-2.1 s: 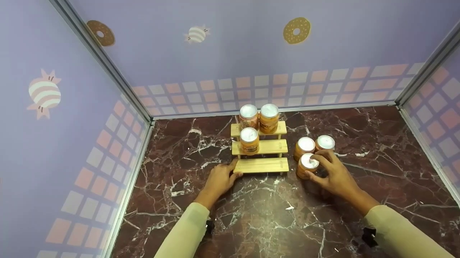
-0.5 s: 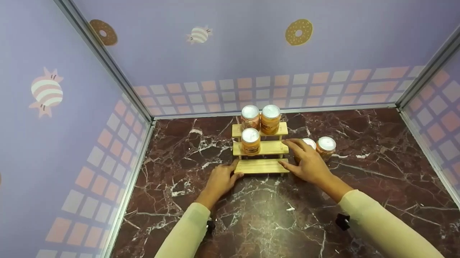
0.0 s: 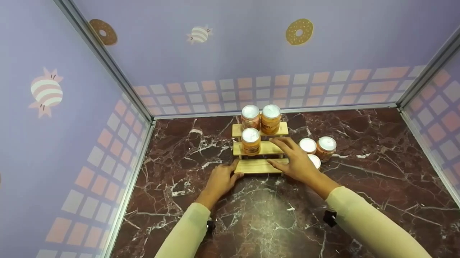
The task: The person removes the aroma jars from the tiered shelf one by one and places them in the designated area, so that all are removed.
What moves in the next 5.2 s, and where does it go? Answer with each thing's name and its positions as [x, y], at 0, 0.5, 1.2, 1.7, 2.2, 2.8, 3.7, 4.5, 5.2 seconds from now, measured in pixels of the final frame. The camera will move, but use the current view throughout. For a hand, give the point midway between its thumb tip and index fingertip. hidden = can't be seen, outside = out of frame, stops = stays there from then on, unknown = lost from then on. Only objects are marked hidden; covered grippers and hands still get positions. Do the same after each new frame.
orange aroma jar with white lid: [251, 140] [251, 140] [251, 140] [251, 141] [251, 140] [251, 141] [260, 143] [276, 144] [293, 142]
right hand: [266, 147] [258, 146] [251, 143] [248, 141] [248, 139] [248, 139] [257, 141] [272, 143] [291, 141]

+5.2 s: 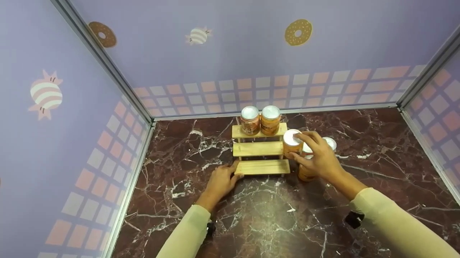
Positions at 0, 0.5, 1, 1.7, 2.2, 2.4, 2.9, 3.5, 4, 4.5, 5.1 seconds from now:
orange aroma jar with white lid: [293, 143] [306, 143] [316, 143] [329, 147] [333, 150] [334, 151] [333, 156] [332, 164] stops
right hand: [291, 142] [304, 143] [314, 143] [327, 147] [332, 149] [333, 150] [333, 155] [331, 162] [330, 165] stops

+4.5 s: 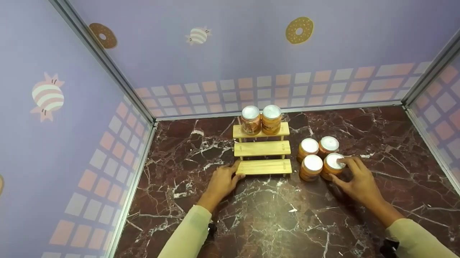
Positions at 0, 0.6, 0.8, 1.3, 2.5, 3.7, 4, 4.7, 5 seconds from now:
right hand: [332, 166] [330, 167] [330, 167] [330, 166] [331, 166] [333, 154] [330, 151] [316, 142] [308, 139]

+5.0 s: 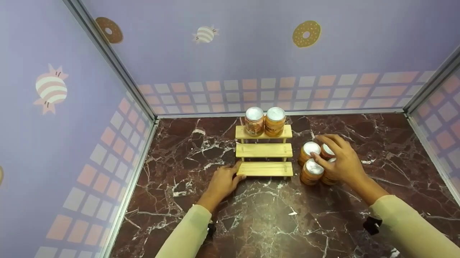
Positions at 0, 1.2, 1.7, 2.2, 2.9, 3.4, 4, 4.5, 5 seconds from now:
right hand: [311, 143] [288, 130] [282, 126] [277, 123] [271, 121] [270, 120] [271, 119] [273, 120] [278, 123]

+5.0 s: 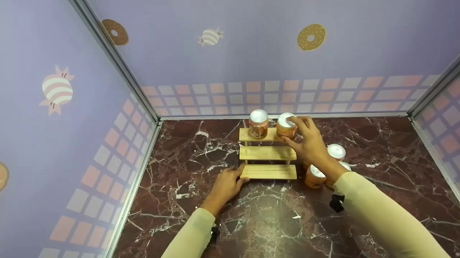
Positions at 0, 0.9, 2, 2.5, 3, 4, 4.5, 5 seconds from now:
orange aroma jar with white lid: [286, 127] [301, 135] [316, 148] [320, 155] [324, 164] [328, 178] [327, 182] [326, 189]
right hand: [282, 126] [297, 135] [313, 148] [317, 155] [323, 164] [327, 178] [325, 183] [324, 189]

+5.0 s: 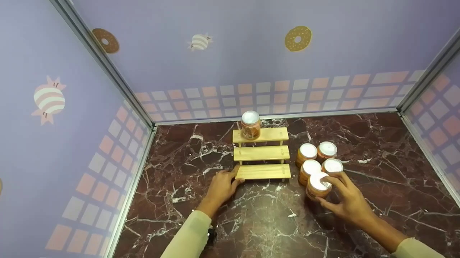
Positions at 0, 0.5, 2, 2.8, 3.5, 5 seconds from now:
right hand: [317, 186] [315, 191] [317, 192] [316, 189] [315, 174] [274, 138]

